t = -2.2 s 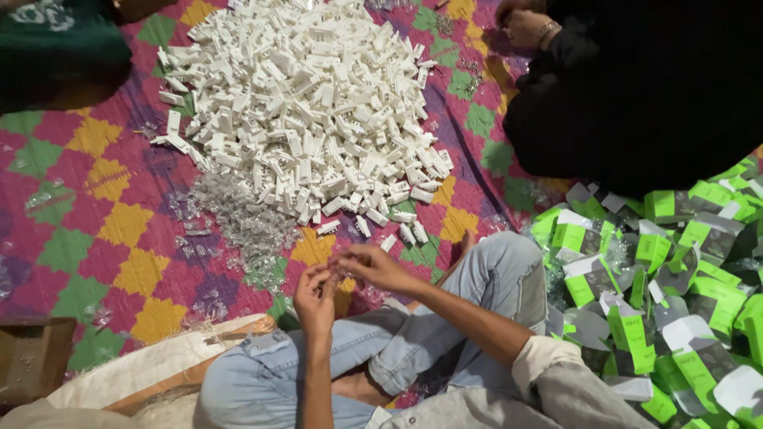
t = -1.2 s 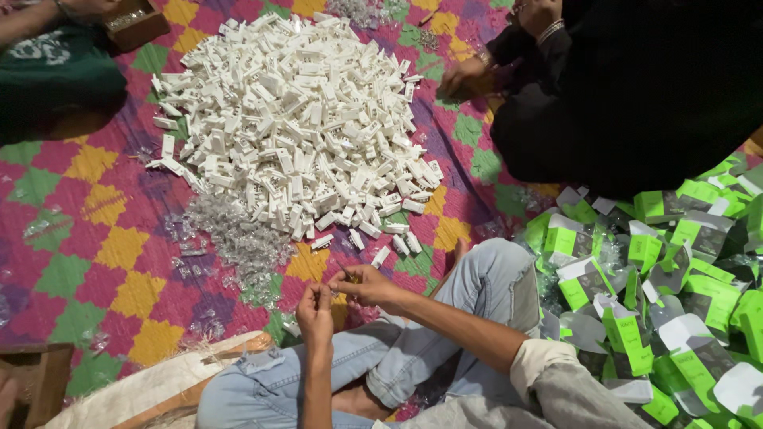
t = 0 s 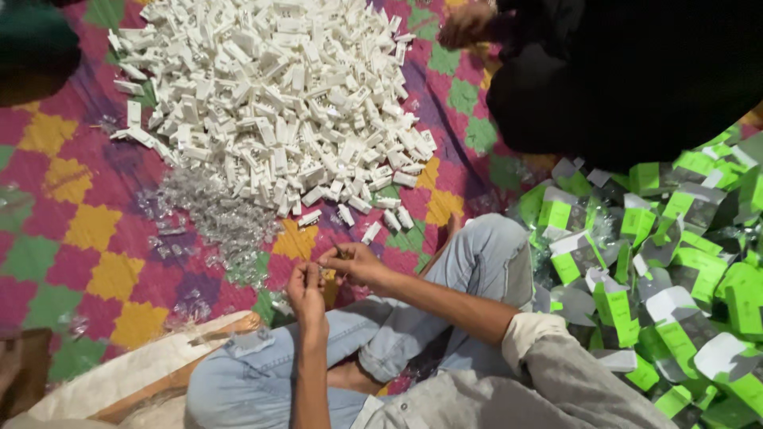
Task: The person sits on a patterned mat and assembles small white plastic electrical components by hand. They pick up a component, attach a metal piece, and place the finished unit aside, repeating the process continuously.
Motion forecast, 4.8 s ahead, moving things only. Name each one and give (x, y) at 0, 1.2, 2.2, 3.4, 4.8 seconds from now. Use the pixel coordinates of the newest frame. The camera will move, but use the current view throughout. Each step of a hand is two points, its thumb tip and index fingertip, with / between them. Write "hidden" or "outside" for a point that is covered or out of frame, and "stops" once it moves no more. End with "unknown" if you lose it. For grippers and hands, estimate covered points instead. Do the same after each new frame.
left hand: (313, 263)/(319, 271) (314, 265)/(314, 267) (326, 258)/(318, 252) (316, 255)/(305, 259) (312, 264)/(312, 267)
right hand: (324, 261)/(322, 266) (325, 266)/(322, 266) (339, 256)/(335, 247) (330, 253)/(333, 256) (321, 260)/(323, 259)

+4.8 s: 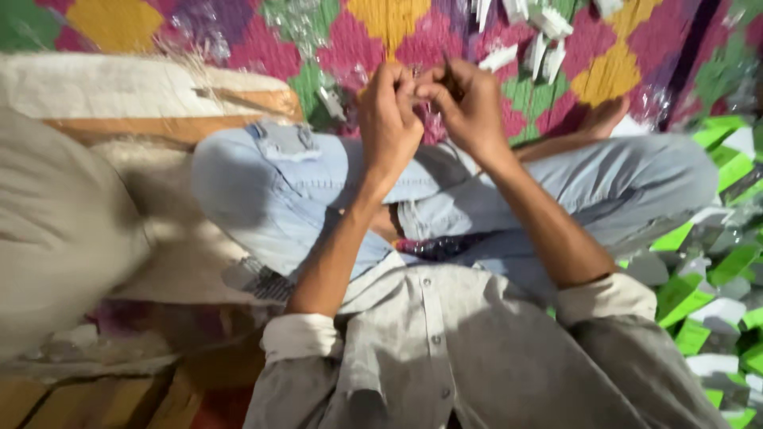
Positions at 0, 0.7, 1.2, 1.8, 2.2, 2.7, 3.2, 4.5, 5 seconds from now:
small yellow-handled screwdriver: (452, 79) (459, 64) (446, 64) (429, 79) (448, 68) (472, 54) (498, 39) hidden hidden
small clear plastic piece: (415, 86) (421, 75) (410, 68) (402, 76) (379, 62) hidden hidden hidden hidden
left hand: (405, 80)/(405, 85) (419, 62)/(415, 67) (409, 56)/(402, 56) (397, 58)/(402, 73) (374, 54)/(381, 67) (374, 72)/(370, 75) (290, 61)/(259, 36) unknown
right hand: (419, 81)/(421, 79) (431, 71)/(436, 73) (418, 66)/(411, 63) (427, 82)/(428, 75) (431, 80)/(438, 71) (469, 49)/(468, 43) (475, 34)/(470, 30) (423, 63)/(426, 53) (427, 72)/(435, 63)

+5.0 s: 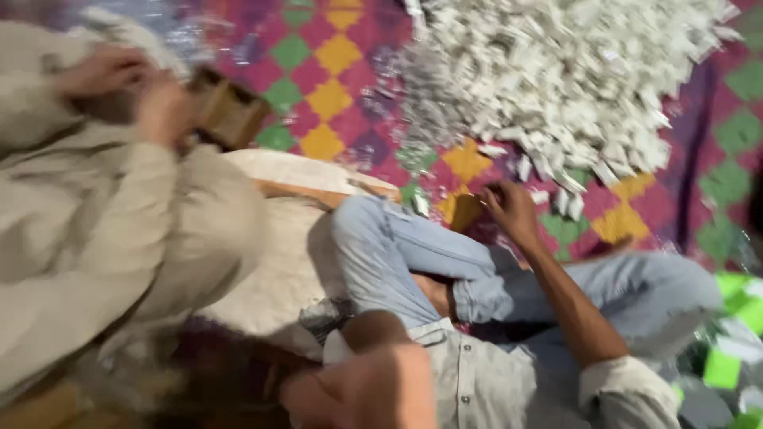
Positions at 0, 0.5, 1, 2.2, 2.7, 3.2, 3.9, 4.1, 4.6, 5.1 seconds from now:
small yellow-handled screwdriver: hidden (460, 163) hidden (518, 205) (515, 200) (519, 195) (517, 199) (516, 196) hidden hidden
left hand: outside (378, 145)/(391, 149) (386, 145)/(393, 153) (498, 197)/(496, 193) (495, 201)/(493, 197) (495, 198)/(493, 193) (490, 196)/(491, 192) (477, 196)/(476, 183) (238, 86)/(246, 65) (517, 255)/(523, 240)
right hand: (485, 192)/(491, 189) (448, 163)/(453, 154) (423, 148)/(428, 132) (505, 200)/(504, 191) (501, 199)/(506, 189) (505, 194)/(506, 189) (503, 196)/(507, 197) (505, 195)/(506, 194) (499, 194)/(502, 197) (509, 189)/(508, 195)

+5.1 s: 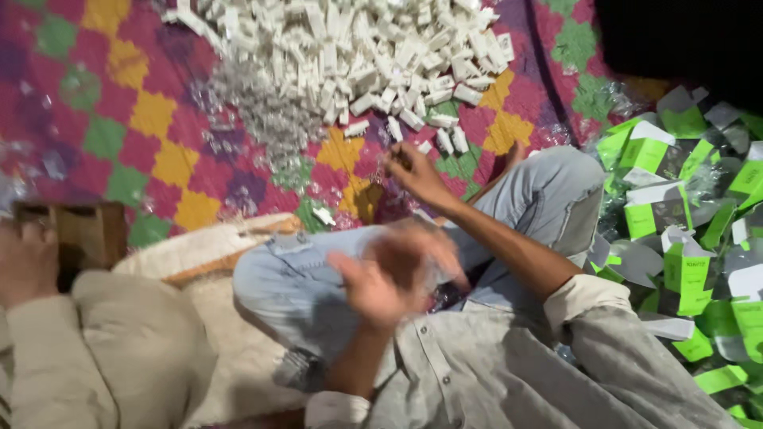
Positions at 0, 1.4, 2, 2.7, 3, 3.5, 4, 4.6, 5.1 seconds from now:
small clear plastic piece: hidden (370, 169) (369, 175) (368, 182) (339, 172) (351, 170) (372, 175) stops
left hand: (397, 239)/(396, 221) (363, 170)/(361, 166) (354, 175)/(356, 169) (356, 186)/(359, 179) (336, 168)/(335, 165) (349, 171)/(346, 165) (367, 173)/(366, 171) (363, 175)/(365, 170) (358, 174)/(360, 171)
right hand: (385, 157)/(389, 161) (375, 177)/(370, 161) (371, 183)/(375, 170) (408, 137)/(413, 131) (389, 152)/(394, 146) (375, 170)/(379, 162) (376, 173)/(379, 172) stops

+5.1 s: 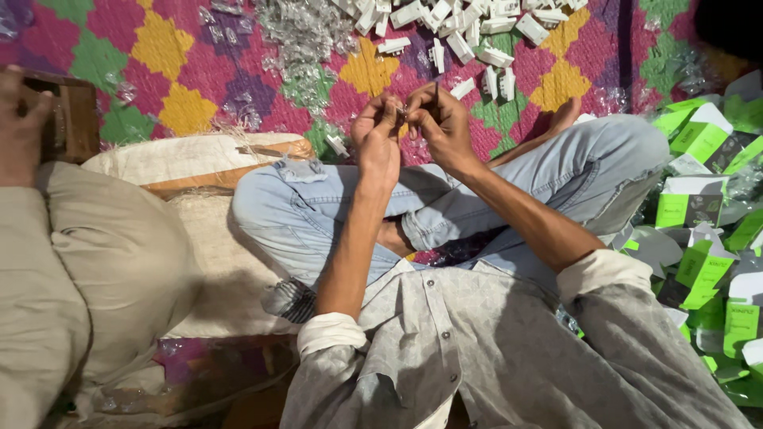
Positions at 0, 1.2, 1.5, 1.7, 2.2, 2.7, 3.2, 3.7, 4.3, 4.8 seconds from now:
small clear plastic piece: (401, 110) (405, 104) (408, 102) (403, 104) (403, 109) (365, 97) (345, 90) hidden hidden hidden
left hand: (390, 104)/(393, 101) (404, 103)/(388, 99) (409, 105)/(404, 103) (401, 108)/(397, 105) (402, 111)/(397, 112) (371, 96)/(370, 100) (348, 92)/(345, 96) (331, 66)/(310, 51) (307, 42)/(310, 32) (380, 80)/(374, 84)
right hand: (411, 108)/(414, 111) (411, 106)/(409, 101) (419, 104)/(413, 101) (413, 107)/(406, 106) (411, 111)/(407, 111) (421, 110)/(419, 113) (452, 69)/(449, 61) (438, 79)/(433, 74) (426, 79)/(421, 72) (410, 90)/(407, 76)

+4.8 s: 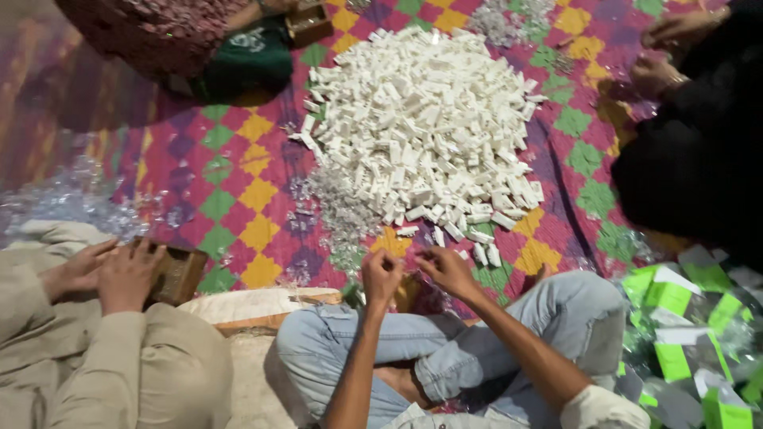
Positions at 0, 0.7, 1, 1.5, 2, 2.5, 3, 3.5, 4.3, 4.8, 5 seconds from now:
small clear plastic piece: (390, 259) (408, 266) (414, 267) (412, 268) (410, 274) (415, 264) (405, 264) (408, 270) (410, 267) (386, 276) (381, 264)
left hand: (398, 256)/(393, 259) (408, 267)/(405, 266) (414, 268)/(411, 266) (413, 272)/(409, 266) (411, 273)/(402, 269) (409, 264)/(409, 260) (406, 263)/(404, 259) (407, 267)/(404, 263) (406, 266)/(408, 262) (389, 270)/(389, 269) (381, 262)/(381, 258)
right hand: (419, 262)/(417, 254) (415, 270)/(417, 267) (418, 266)/(419, 260) (417, 269)/(417, 262) (422, 275)/(419, 269) (420, 264)/(418, 264) (414, 272)/(414, 261) (414, 275)/(421, 271) (416, 263)/(422, 265) (449, 241)/(455, 246) (406, 281)/(402, 261)

